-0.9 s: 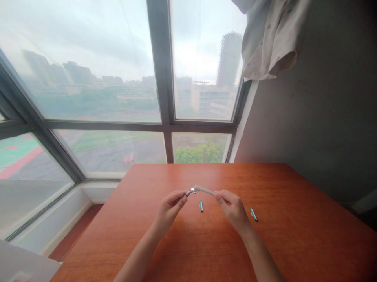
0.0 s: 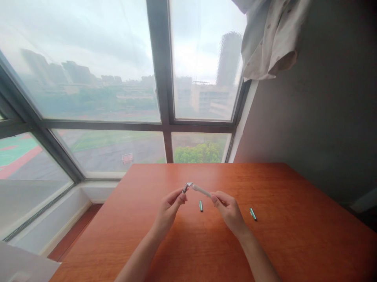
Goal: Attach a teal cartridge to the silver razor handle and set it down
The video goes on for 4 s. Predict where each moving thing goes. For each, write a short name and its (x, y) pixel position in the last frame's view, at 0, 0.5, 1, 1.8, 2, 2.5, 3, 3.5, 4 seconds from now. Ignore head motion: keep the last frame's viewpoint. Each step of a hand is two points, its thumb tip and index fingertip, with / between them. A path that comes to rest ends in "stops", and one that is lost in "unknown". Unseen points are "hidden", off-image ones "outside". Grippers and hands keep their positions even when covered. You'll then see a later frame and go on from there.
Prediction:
white toothbrush: (211, 196) (213, 193) (212, 195) (219, 195) (226, 196) (235, 200) (236, 200) (240, 204) (241, 208)
right hand: (212, 197)/(207, 199) (215, 195)/(210, 195) (214, 196)/(209, 196) (219, 195)/(217, 198) (225, 195)/(224, 199) (236, 199)/(235, 202) (235, 198)/(236, 200) (241, 202)/(240, 204) (215, 208)/(211, 200)

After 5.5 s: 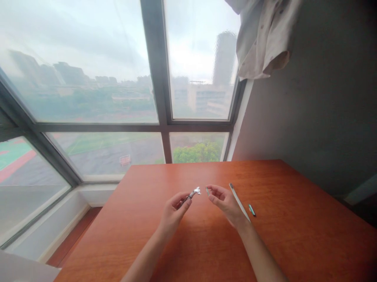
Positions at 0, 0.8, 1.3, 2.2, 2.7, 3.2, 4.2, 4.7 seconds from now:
left hand: (192, 201)/(193, 196) (196, 204)/(199, 200) (196, 205)/(199, 199) (196, 205)/(199, 200) (197, 206)/(201, 200) (197, 205)/(201, 202) (196, 205)/(199, 200) (196, 205)/(199, 198)

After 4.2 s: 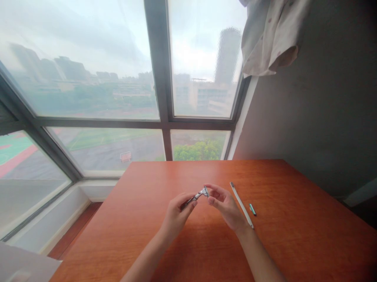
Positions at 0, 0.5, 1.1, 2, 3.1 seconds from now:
silver razor handle: (193, 199) (193, 198) (194, 203) (210, 201) (233, 195)
teal razor cartridge: (206, 192) (205, 192) (196, 185) (205, 183) (225, 185)
right hand: (208, 199)/(205, 187) (207, 196)/(204, 188) (200, 197)/(198, 196) (209, 194)/(208, 197) (231, 194)/(231, 194)

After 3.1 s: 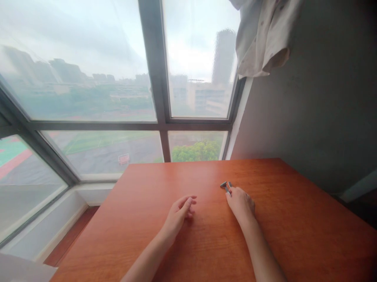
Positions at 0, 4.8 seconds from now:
right hand: (229, 194)/(229, 194) (199, 207)/(193, 208)

